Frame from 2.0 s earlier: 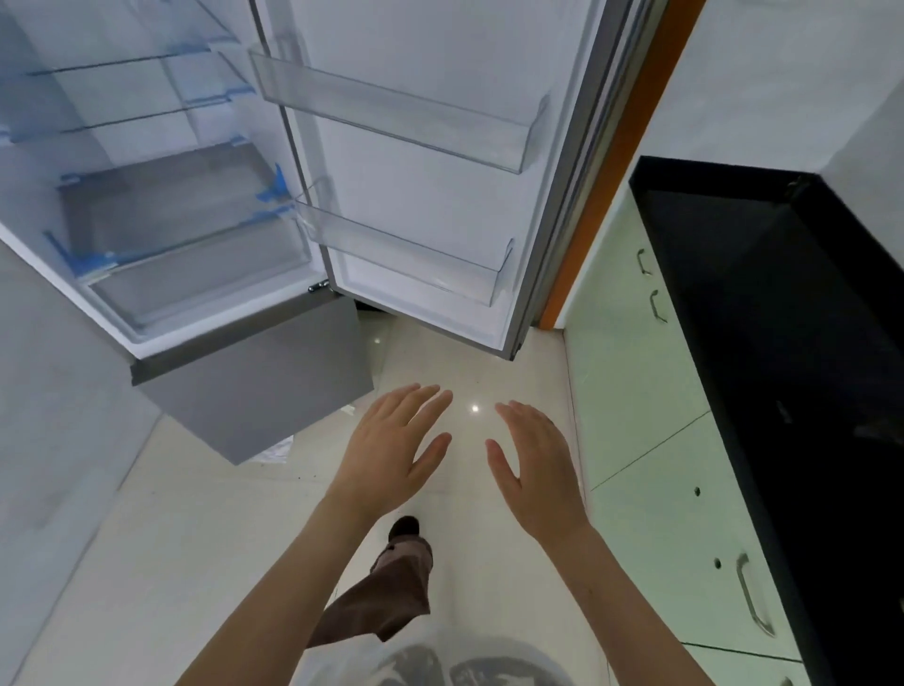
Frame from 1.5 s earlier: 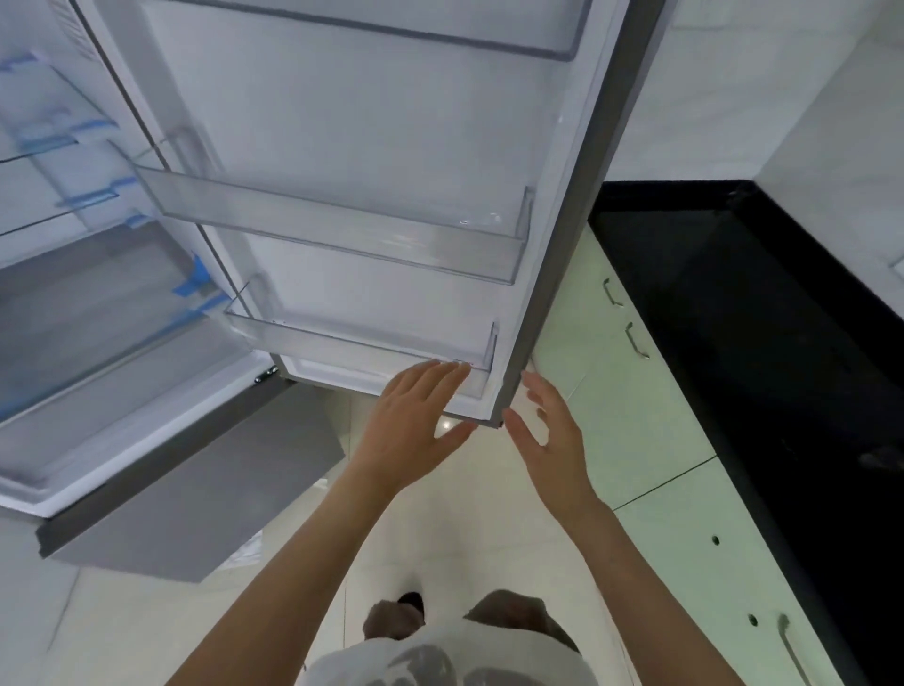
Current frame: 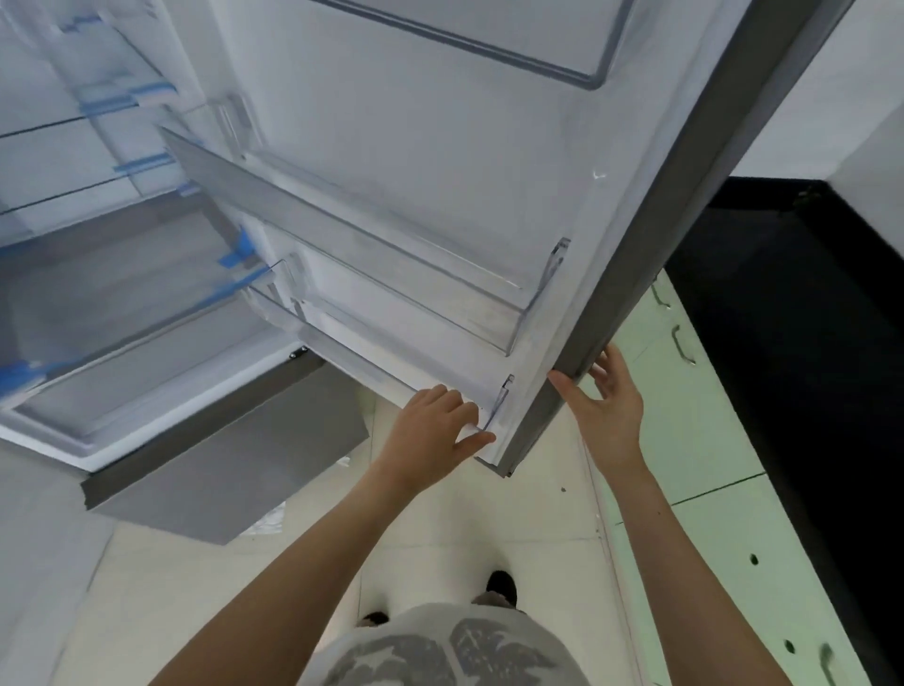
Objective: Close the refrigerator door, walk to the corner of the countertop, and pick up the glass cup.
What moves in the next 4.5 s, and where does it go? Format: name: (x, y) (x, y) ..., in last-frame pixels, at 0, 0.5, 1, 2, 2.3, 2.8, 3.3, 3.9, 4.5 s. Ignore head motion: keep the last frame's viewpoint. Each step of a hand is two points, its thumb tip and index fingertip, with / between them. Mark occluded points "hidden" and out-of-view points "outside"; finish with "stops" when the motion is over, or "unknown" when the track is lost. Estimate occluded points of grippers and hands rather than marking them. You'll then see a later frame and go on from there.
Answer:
gray upper refrigerator door: (459, 198) (405, 250) (316, 295) (43, 319) outside outside outside outside outside
left hand: (491, 430)/(467, 427) (366, 508)/(353, 500) (236, 563)/(241, 541) outside/(15, 518) outside outside outside outside outside
right hand: (549, 376)/(586, 337) (439, 480)/(505, 445) (301, 553)/(374, 549) outside/(42, 606) outside outside outside outside outside

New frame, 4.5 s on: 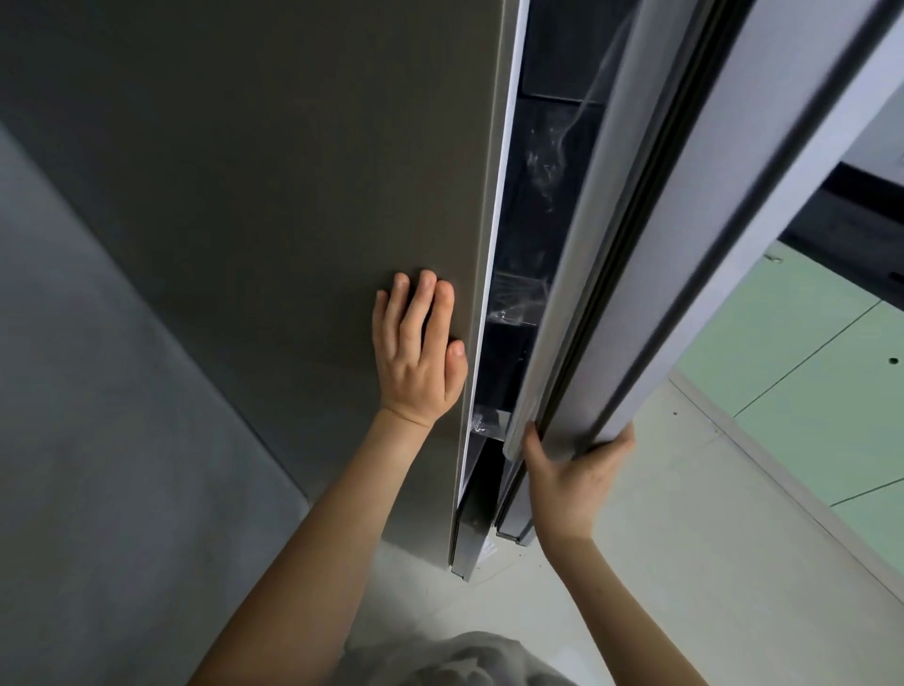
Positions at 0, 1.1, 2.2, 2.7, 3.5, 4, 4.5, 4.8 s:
gray upper refrigerator door: (657, 233) (538, 239) (525, 261) (525, 261) (525, 261) (525, 261) hidden hidden
left hand: (455, 333)/(441, 275) (439, 335)/(436, 284) (725, 510)/(726, 478) (729, 534)/(724, 491) (750, 300)/(753, 280) (796, 230)/(794, 219) (762, 190)/(762, 181) (753, 142)/(749, 147)
right hand: (527, 428)/(611, 406) (518, 454)/(551, 388) (809, 530)/(805, 492) (823, 570)/(818, 542) (815, 326)/(817, 324) (837, 255)/(835, 256) (797, 206)/(796, 210) (781, 164)/(783, 173)

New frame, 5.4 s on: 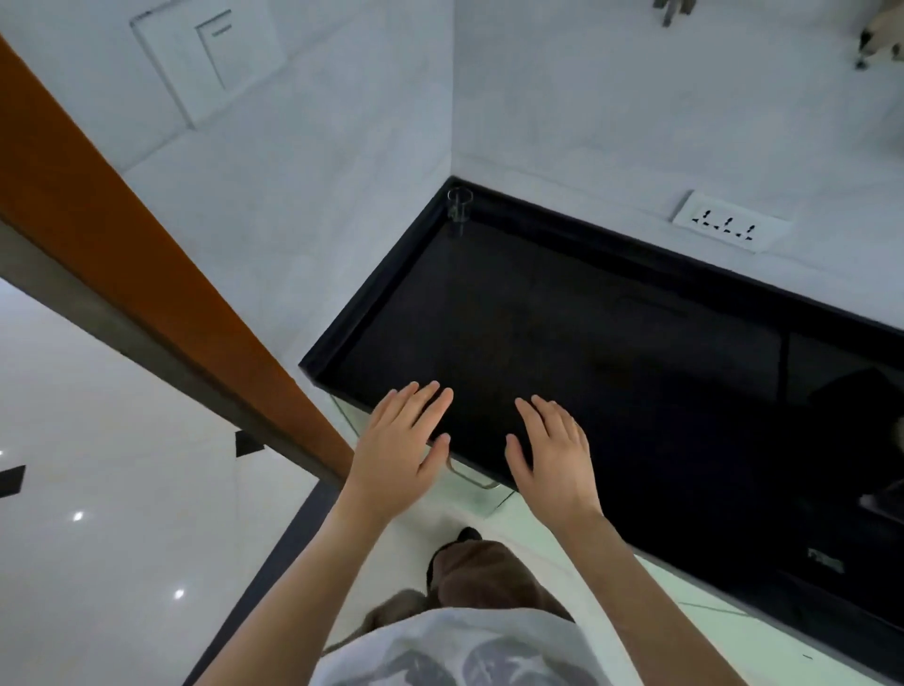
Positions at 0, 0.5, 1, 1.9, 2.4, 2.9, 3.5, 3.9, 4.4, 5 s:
small glass cup with handle: (459, 205) (459, 205) (459, 205) (459, 205) (463, 209) (470, 225) (488, 257) (490, 286) (508, 353) (689, 622)
left hand: (443, 432)/(444, 395) (454, 326)/(454, 299) (454, 225)/(450, 196) (457, 206)/(444, 186) (460, 216)/(456, 194) (461, 234)/(462, 208) (470, 262)/(472, 237) (474, 291)/(475, 266) (469, 349)/(476, 351) (645, 600)/(643, 614)
right hand: (514, 438)/(525, 408) (511, 342)/(519, 315) (487, 237)/(497, 215) (462, 207)/(476, 184) (464, 211)/(468, 196) (464, 225)/(476, 211) (474, 263)/(498, 239) (473, 289)/(494, 262) (476, 359)/(514, 337) (645, 625)/(701, 645)

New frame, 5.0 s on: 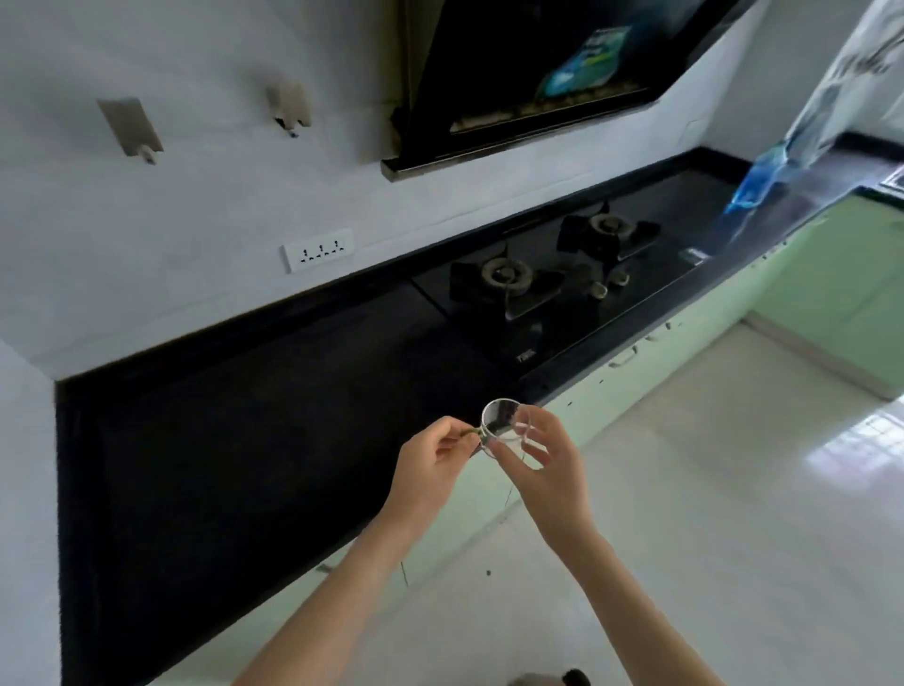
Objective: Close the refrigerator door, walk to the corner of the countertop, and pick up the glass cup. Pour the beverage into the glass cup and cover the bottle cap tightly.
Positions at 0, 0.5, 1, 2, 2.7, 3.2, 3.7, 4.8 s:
small glass cup with handle: (503, 424) (851, 430) outside outside outside (873, 161) (817, 156) (770, 199)
left hand: (478, 436)/(484, 442) (800, 429)/(795, 437) outside outside outside (849, 174)/(852, 175) (803, 169)/(805, 168) (760, 210)/(761, 209)
right hand: (489, 445)/(507, 419) (809, 441)/(840, 420) outside outside outside (866, 174)/(867, 163) (816, 169)/(810, 158) (773, 210)/(768, 199)

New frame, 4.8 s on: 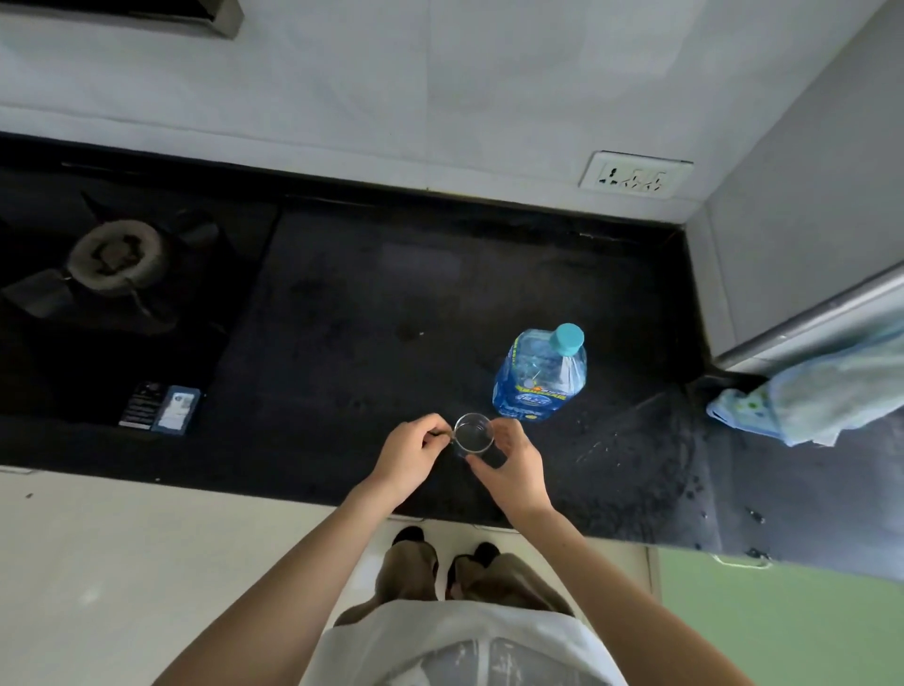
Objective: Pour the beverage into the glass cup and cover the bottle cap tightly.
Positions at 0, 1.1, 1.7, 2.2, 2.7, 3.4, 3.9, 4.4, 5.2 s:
light blue bottle cap: (568, 338) (567, 339) (577, 334) (577, 340) (577, 347) (576, 344) (575, 342) (578, 343) (514, 338)
left hand: (447, 437)/(452, 437) (587, 357)/(585, 314) (601, 328)/(567, 309) (601, 336)/(572, 315) (582, 350)/(582, 331) (607, 322)/(545, 342) (586, 354)/(564, 333) (591, 352)/(573, 330) (521, 348)/(527, 306)
right hand: (467, 461)/(484, 431) (541, 397)/(572, 316) (528, 394)/(552, 328) (530, 396)/(556, 329) (530, 397)/(552, 334) (526, 398)/(552, 339) (526, 395)/(553, 333) stops

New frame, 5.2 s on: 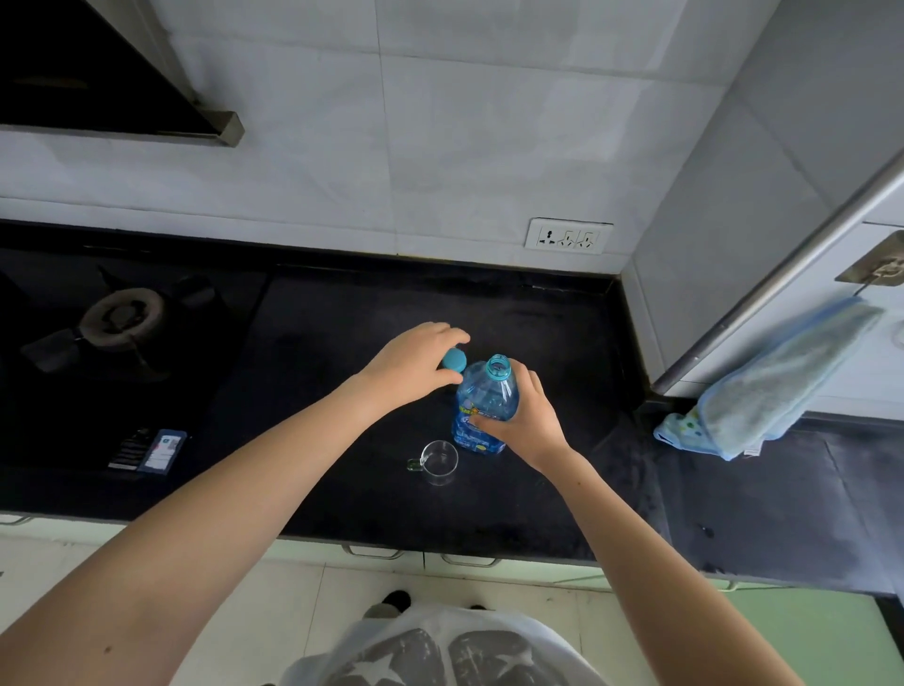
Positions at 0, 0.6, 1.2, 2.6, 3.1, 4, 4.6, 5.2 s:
small glass cup with handle: (439, 461) (439, 461) (439, 461) (459, 317) (490, 293) (502, 306) (503, 312) (492, 323)
blue plastic beverage bottle: (484, 410) (479, 406) (480, 407) (532, 273) (594, 188) (609, 164) (613, 153) (603, 146)
light blue bottle cap: (453, 361) (391, 438) hidden (379, 439) stops
left hand: (463, 371)/(467, 336) (398, 452)/(400, 427) (421, 483)/(428, 428) (471, 348)/(465, 305) (505, 325)/(497, 276) (519, 333)/(504, 290) (518, 337)/(508, 301) (510, 349)/(499, 312)
right hand: (471, 416)/(498, 361) (463, 416)/(500, 364) (464, 417)/(501, 367) (511, 308)/(534, 232) (569, 222)/(571, 153) (600, 204)/(580, 137) (605, 194)/(575, 130) (591, 189)/(567, 117)

